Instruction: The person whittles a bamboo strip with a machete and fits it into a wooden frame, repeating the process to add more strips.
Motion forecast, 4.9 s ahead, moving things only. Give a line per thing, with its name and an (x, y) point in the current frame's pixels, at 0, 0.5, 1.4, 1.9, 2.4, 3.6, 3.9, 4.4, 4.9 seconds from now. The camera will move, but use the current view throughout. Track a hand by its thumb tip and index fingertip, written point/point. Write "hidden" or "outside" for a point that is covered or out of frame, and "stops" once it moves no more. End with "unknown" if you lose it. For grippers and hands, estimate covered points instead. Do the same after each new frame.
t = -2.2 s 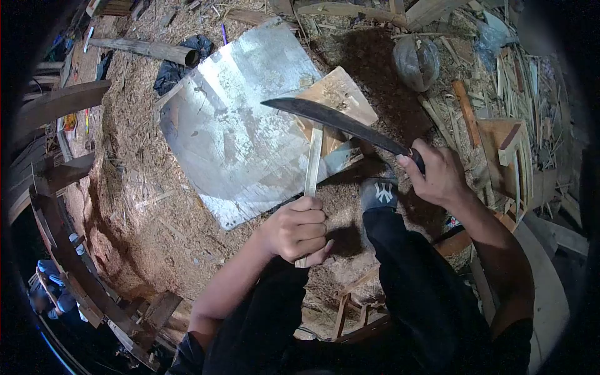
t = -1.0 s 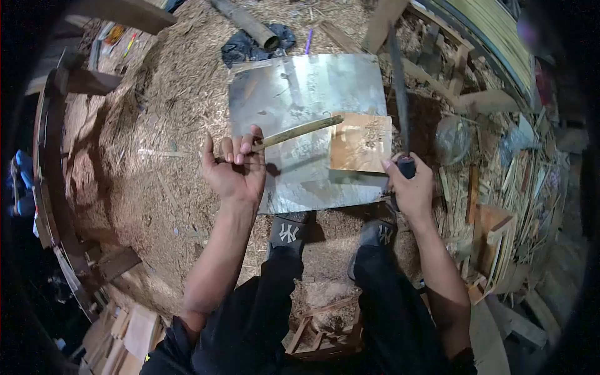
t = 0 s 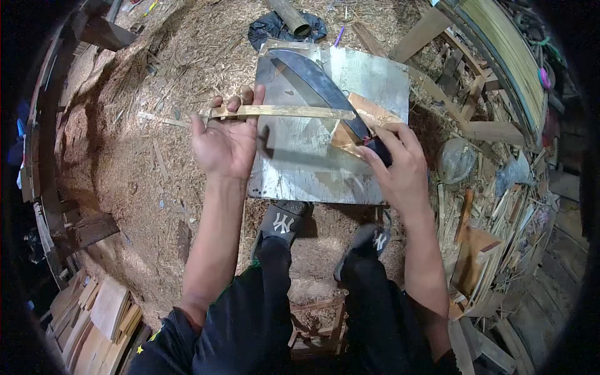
machete with black handle: (336, 97) (347, 110) (351, 117) (351, 117) (351, 117) (351, 117) (351, 117) (349, 112) (409, 123)
bamboo strip: (281, 111) (326, 116) (350, 118) (355, 120) (404, 118) (361, 118) (365, 124) (314, 106) (319, 114)
left hand: (193, 114)/(219, 99) (235, 96)/(268, 100) (258, 95)/(283, 101) (273, 99)/(285, 97) (289, 102)/(290, 95) (292, 112)/(290, 100) (298, 118)/(299, 112) (259, 106)/(258, 94) (256, 99)/(253, 81)
right hand: (366, 149)/(377, 124) (400, 123)/(390, 130) (436, 131)/(422, 128) (432, 134)/(425, 125) (472, 95)/(467, 85) (434, 124)/(430, 112) (434, 123)/(430, 111) (378, 162)/(398, 157) (414, 193)/(407, 188)

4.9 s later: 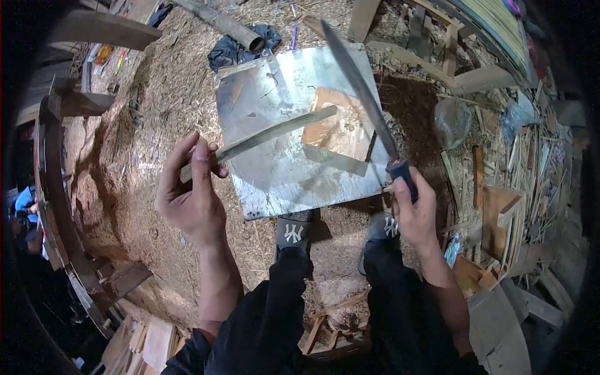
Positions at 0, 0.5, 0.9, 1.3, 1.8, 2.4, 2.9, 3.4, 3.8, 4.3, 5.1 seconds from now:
machete with black handle: (370, 105) (349, 127) (356, 133) (333, 135) (344, 129) (348, 130) (341, 134) (340, 134) (342, 132) (330, 140) (342, 133)
bamboo strip: (261, 137) (282, 147) (323, 162) (333, 162) (321, 158) (315, 157) (305, 159) (301, 150) (311, 156) (299, 152) (295, 149)
left hand: (199, 147)/(192, 132) (228, 147)/(237, 129) (214, 215)/(272, 216) (267, 243)/(283, 224) (247, 206)/(267, 213) (228, 198)/(260, 213) (220, 185)/(253, 211) (192, 236)/(256, 189) (217, 255)/(278, 195) (204, 209)/(261, 189) (207, 183)/(257, 179)
right hand: (397, 177)/(392, 173) (384, 190)/(383, 174) (373, 194)/(379, 182) (367, 190)/(375, 188) (371, 181)/(380, 183) (371, 184)/(381, 185) (366, 189)/(378, 189) (366, 189)/(378, 191) (366, 186)/(377, 191) (363, 192)/(373, 188) (361, 187)/(374, 186)

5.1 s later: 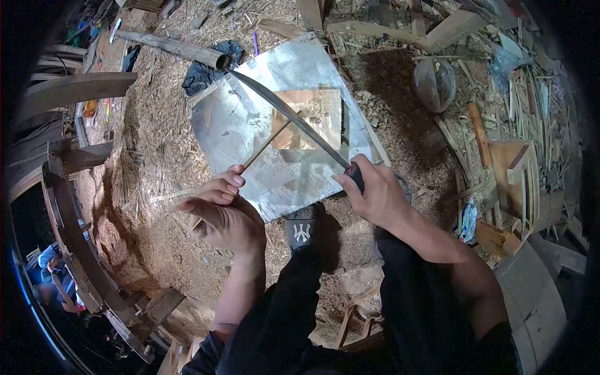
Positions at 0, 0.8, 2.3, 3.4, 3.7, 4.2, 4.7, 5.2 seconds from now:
machete with black handle: (307, 128) (307, 129) (313, 126) (329, 114) (319, 130) (317, 130) (319, 123) (323, 121)
bamboo strip: (250, 161) (248, 160) (265, 166) (263, 162) (263, 164) stops
left hand: (180, 212)/(224, 197) (175, 201)/(215, 196) (202, 207)/(241, 227) (223, 184)/(231, 184) (228, 187)/(233, 192) (228, 192)/(231, 199) stops
right hand: (337, 178)/(354, 173) (338, 173)/(351, 160) (346, 173)/(362, 170) (360, 169)/(365, 174) (353, 181)/(359, 178) stops

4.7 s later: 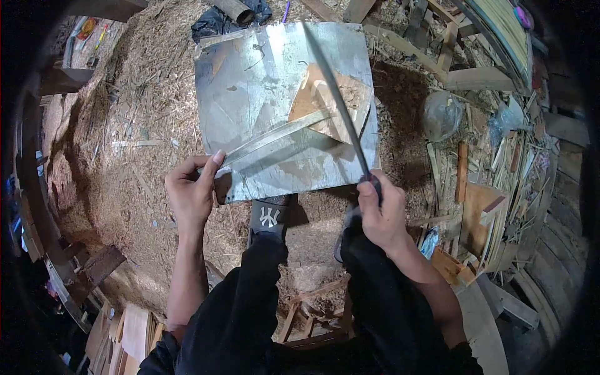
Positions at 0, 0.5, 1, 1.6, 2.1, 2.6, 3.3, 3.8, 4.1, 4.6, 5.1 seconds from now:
machete with black handle: (344, 112) (350, 112) (339, 116) (342, 118) (341, 114) (344, 113) (342, 116) (353, 108) (349, 115) (340, 118) (358, 108)
bamboo strip: (268, 137) (270, 137) (271, 137) (282, 149) (280, 143) stops
left hand: (219, 153)/(218, 162) (220, 156)/(219, 163) (223, 159)/(219, 155) (249, 176)/(254, 151) (234, 170)/(259, 142) (235, 174)/(259, 145) (238, 173)/(259, 148) (239, 173)/(258, 148) (238, 173)/(257, 146) (235, 175)/(255, 148) (231, 177)/(254, 148)
right hand: (358, 183)/(363, 182) (362, 184)/(364, 185) (358, 180)/(361, 185) (356, 174)/(359, 181) (356, 164)/(358, 176) (362, 163)/(364, 170) (359, 166)/(364, 176) (369, 174)/(367, 180) (364, 169)/(367, 181) (361, 169)/(364, 178) (369, 174)/(367, 185)

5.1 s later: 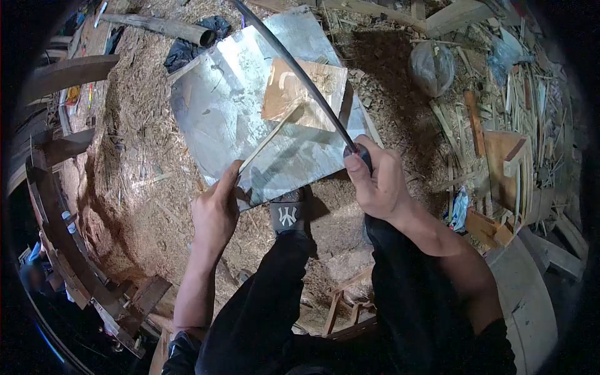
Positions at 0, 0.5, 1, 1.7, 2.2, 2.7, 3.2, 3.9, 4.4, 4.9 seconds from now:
machete with black handle: (313, 91) (304, 104) (305, 104) (303, 102) (301, 105) (310, 98) (320, 104) (302, 107) (304, 104) (320, 79)
bamboo strip: (259, 148) (258, 150) (259, 150) (258, 149) (256, 150) (258, 148) (256, 143) (256, 141) (258, 141) (256, 131)
left hand: (227, 191)/(238, 160) (230, 191)/(239, 161) (228, 188)/(239, 160) (233, 187)/(241, 159) (232, 188)/(239, 160) (233, 186)/(239, 159) (233, 168)/(243, 171) (229, 163)/(239, 173) (229, 162)/(238, 173) (226, 160)/(234, 167)
right hand: (342, 155)/(353, 165) (336, 152)/(350, 163) (334, 153)/(345, 161) (333, 149)/(346, 158) (332, 150)/(343, 157) (334, 155)/(347, 167) (351, 155)/(357, 176) (336, 157)/(351, 163) (338, 154)/(351, 164) (343, 136)/(352, 142)

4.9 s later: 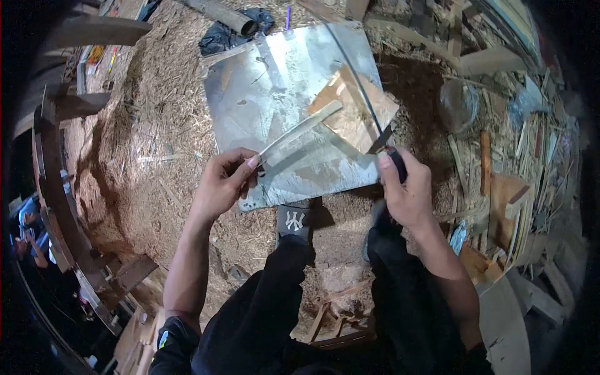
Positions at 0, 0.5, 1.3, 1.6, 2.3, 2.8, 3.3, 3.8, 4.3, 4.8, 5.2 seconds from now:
machete with black handle: (366, 98) (295, 50) (271, 61) stops
bamboo strip: (292, 133) (279, 140) (279, 120) (292, 115) (304, 111) (305, 108) (309, 108) (309, 121) (307, 119) (311, 130) (315, 141)
left hand: (257, 156)/(262, 163) (227, 147)/(230, 144) (226, 128)/(234, 126) (211, 118)/(244, 118) (232, 119)/(252, 113) (230, 117)/(245, 112) (233, 118)/(248, 117) (233, 132)/(239, 121) (218, 127)/(244, 120) (227, 137)/(246, 129) (232, 146)/(249, 139)
right hand: (378, 157)/(382, 164) (331, 62)/(331, 38) (338, 91)/(338, 97) (374, 93)/(368, 98) (393, 90)/(380, 89) (391, 97)/(384, 90) (396, 94)/(390, 90) (391, 107)/(388, 95) (404, 107)/(396, 97) (404, 116)/(396, 108) (405, 131)/(397, 124)

